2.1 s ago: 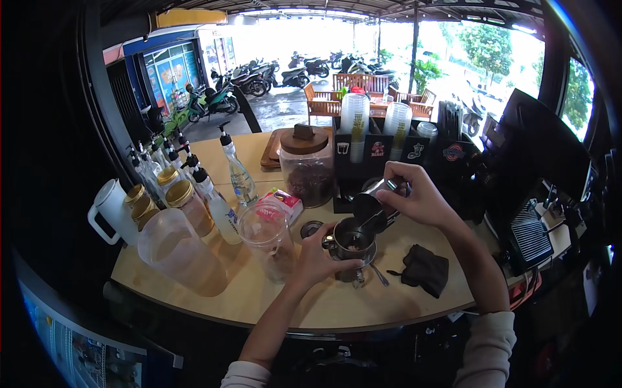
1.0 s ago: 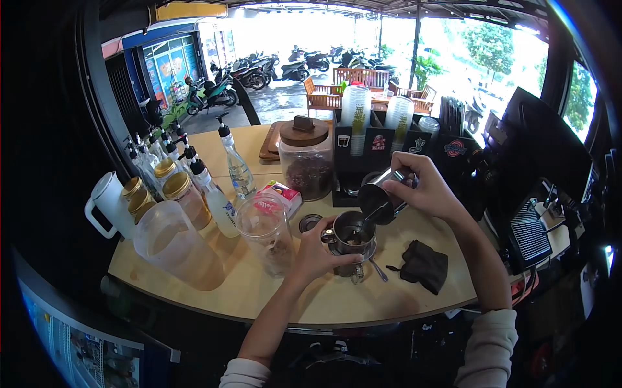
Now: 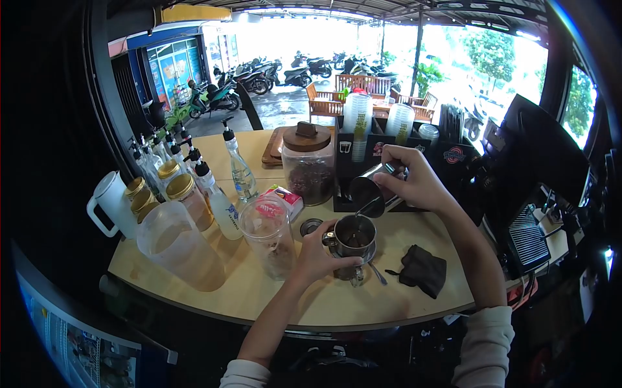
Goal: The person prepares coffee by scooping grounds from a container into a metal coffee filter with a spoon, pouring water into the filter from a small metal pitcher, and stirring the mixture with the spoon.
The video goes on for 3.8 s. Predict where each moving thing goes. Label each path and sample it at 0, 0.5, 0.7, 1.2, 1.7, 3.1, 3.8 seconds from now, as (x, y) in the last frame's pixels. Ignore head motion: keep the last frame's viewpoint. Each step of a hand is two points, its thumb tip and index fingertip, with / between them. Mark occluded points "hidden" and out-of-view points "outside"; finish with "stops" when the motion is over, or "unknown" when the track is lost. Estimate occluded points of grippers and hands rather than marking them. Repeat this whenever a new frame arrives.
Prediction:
small metal pitcher: (374, 192) (390, 196) (390, 197) (386, 222) stops
metal spoon: (376, 272) (376, 272) (376, 272) (376, 272) (375, 264) (381, 251) (378, 219)
right hand: (374, 180)/(395, 173) (392, 182)/(408, 179) (405, 181)/(417, 184) (402, 210)/(407, 217) (375, 270)/(375, 262) (389, 250)/(381, 249) (386, 217)/(386, 215)

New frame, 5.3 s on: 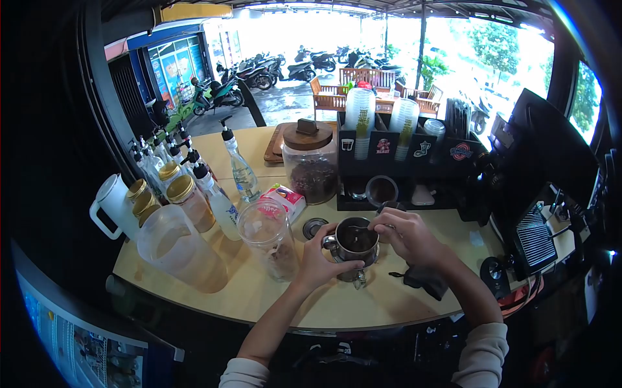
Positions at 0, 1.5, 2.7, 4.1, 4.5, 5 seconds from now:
left hand: (363, 264)/(340, 226) (363, 264)/(340, 225) (362, 264)/(339, 226) (348, 263)/(341, 256) (347, 256)/(331, 235) (369, 259)/(339, 225)

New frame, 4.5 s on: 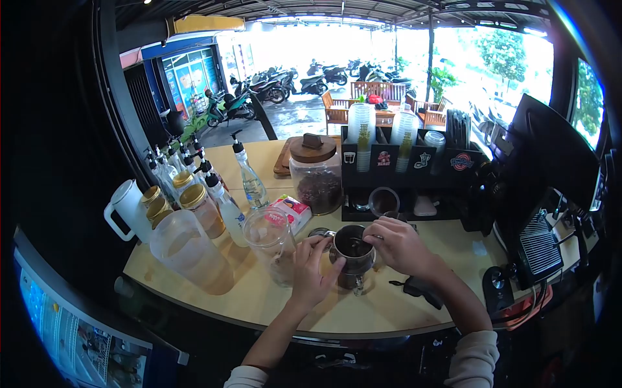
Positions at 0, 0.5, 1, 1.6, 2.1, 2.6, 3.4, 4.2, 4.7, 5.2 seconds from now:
metal coffee filter: (353, 248) (352, 248) (352, 247) (355, 245) (355, 244) (353, 245) (354, 243) (355, 243) (356, 244) (359, 237)
left hand: (345, 262)/(330, 241) (366, 265)/(339, 233) (361, 268)/(341, 229) (369, 266)/(345, 228) (363, 268)/(351, 227) (363, 268)/(351, 227) (363, 269)/(348, 226) (366, 268)/(348, 230) (375, 257)/(352, 230) (372, 255)/(352, 216)
right hand: (365, 243)/(368, 238) (369, 246)/(372, 238) (368, 238)/(368, 234) (364, 236)/(365, 232) (367, 235)/(367, 231) (370, 235)/(370, 230) (373, 240)/(373, 235) (376, 234)/(374, 234) (376, 251)/(375, 249) (382, 253)/(380, 249)

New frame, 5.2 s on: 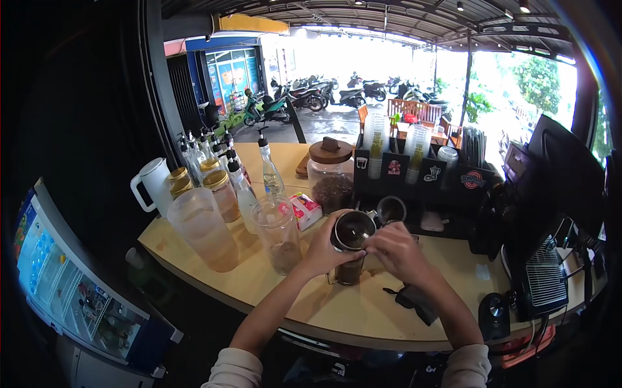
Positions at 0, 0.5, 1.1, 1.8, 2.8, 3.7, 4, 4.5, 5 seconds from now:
metal spoon: (366, 236) (364, 240) (355, 241) (376, 225) (365, 229) (374, 234) (370, 233) stops
right hand: (370, 249)/(368, 245) (368, 249)/(366, 241) (361, 253)/(358, 245) (379, 230)/(382, 228) (380, 228)/(374, 228) (382, 230)/(375, 233) (379, 230)/(375, 237) (372, 230)/(369, 234) (369, 232)/(366, 232)

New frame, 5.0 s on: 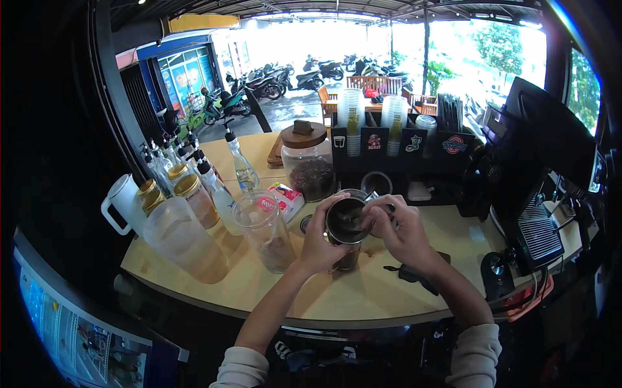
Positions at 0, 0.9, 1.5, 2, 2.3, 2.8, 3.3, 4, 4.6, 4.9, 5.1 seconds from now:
metal spoon: (364, 214) (375, 199) (360, 218) (358, 224) (360, 222) (367, 212) (360, 216) (358, 213) (346, 210) (323, 205) (317, 202)
left hand: (359, 242)/(344, 197) (360, 239)/(339, 195) (358, 235)/(341, 191) (357, 237)/(343, 190) (359, 239)/(346, 190) (357, 240)/(346, 194) (358, 240)/(340, 194) (355, 245)/(339, 203) (345, 211)/(342, 207) (324, 202)/(328, 195) (316, 200)/(316, 191)
right hand: (369, 213)/(365, 214) (393, 188)/(384, 191) (369, 228)/(367, 220) (364, 236)/(363, 226) (371, 236)/(365, 225) (379, 228)/(373, 218) (366, 228)/(367, 217) (359, 215)/(358, 212) (395, 208)/(395, 198) (402, 211)/(406, 212) (396, 214)/(398, 221)

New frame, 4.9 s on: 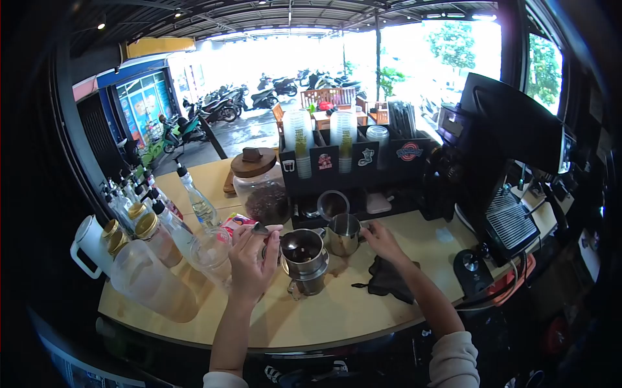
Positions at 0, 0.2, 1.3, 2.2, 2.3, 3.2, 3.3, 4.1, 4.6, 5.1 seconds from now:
small metal pitcher: (343, 235) (342, 230) (292, 207) (281, 210) (281, 211) (281, 211) (280, 212) (272, 215) (266, 213) (294, 214)
left hand: (275, 235)/(278, 228) (267, 234)/(265, 225) (271, 234)/(260, 227) (273, 236)/(262, 229) (274, 236)/(262, 229) (275, 238)/(264, 231) (276, 238)/(264, 231) (265, 238)/(254, 232) (264, 240)/(254, 233) (272, 239)/(266, 233)
right hand: (362, 227)/(366, 227) (357, 230)/(360, 237) (322, 194)/(335, 189) (311, 200)/(321, 192) (311, 200)/(321, 192) (308, 201)/(318, 193) (308, 203)/(317, 193) (304, 203)/(312, 194) (303, 200)/(314, 190) (335, 194)/(347, 189)

